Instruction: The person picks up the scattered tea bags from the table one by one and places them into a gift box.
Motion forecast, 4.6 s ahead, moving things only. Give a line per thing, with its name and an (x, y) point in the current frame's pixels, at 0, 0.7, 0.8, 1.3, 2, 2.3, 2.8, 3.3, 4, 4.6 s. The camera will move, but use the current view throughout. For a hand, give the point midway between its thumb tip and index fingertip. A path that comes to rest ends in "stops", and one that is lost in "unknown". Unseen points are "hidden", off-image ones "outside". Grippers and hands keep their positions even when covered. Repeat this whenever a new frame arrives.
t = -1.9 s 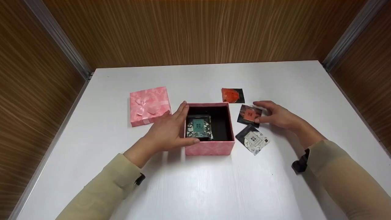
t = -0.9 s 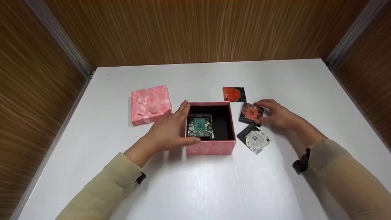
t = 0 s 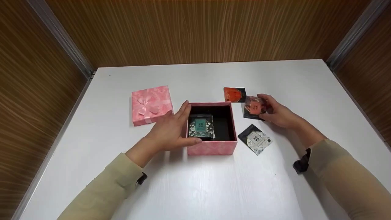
black tea bag with salmon label: (255, 108) (257, 106) (258, 105) (256, 89) (227, 94) (223, 96) (214, 110) (205, 120) (202, 124) (200, 125)
right hand: (262, 104) (265, 100) (267, 98) (264, 85) (237, 92) (232, 94) (222, 106) (212, 117) (208, 122) (207, 124)

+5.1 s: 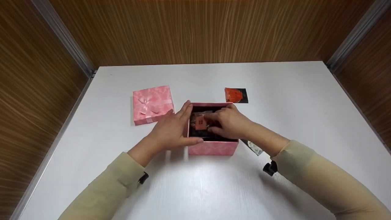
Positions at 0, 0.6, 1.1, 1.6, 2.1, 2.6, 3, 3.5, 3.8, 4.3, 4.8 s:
white and black floral tea bag: (254, 147) (254, 147) (254, 147) (254, 147) (254, 147) (254, 147) (254, 147) (256, 140) (256, 140) (255, 137) (253, 136)
right hand: (210, 124) (218, 113) (250, 107) (258, 124) (257, 129) (257, 132) (256, 133) (257, 134) (258, 134) (257, 132) (254, 131)

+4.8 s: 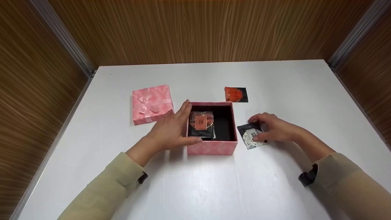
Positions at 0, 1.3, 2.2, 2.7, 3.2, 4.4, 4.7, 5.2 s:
white and black floral tea bag: (252, 135) (259, 128) (257, 112) (256, 108) (236, 106) (208, 120) (205, 121) (203, 123)
right hand: (254, 130) (261, 116) (264, 109) (263, 107) (245, 103) (214, 115) (212, 117) (210, 120)

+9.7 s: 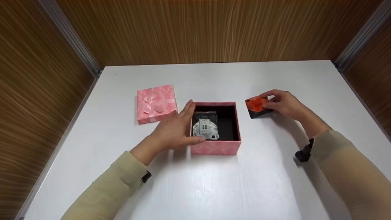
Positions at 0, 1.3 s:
bright orange and black tea bag: (258, 106) (254, 91)
right hand: (264, 100) (262, 86)

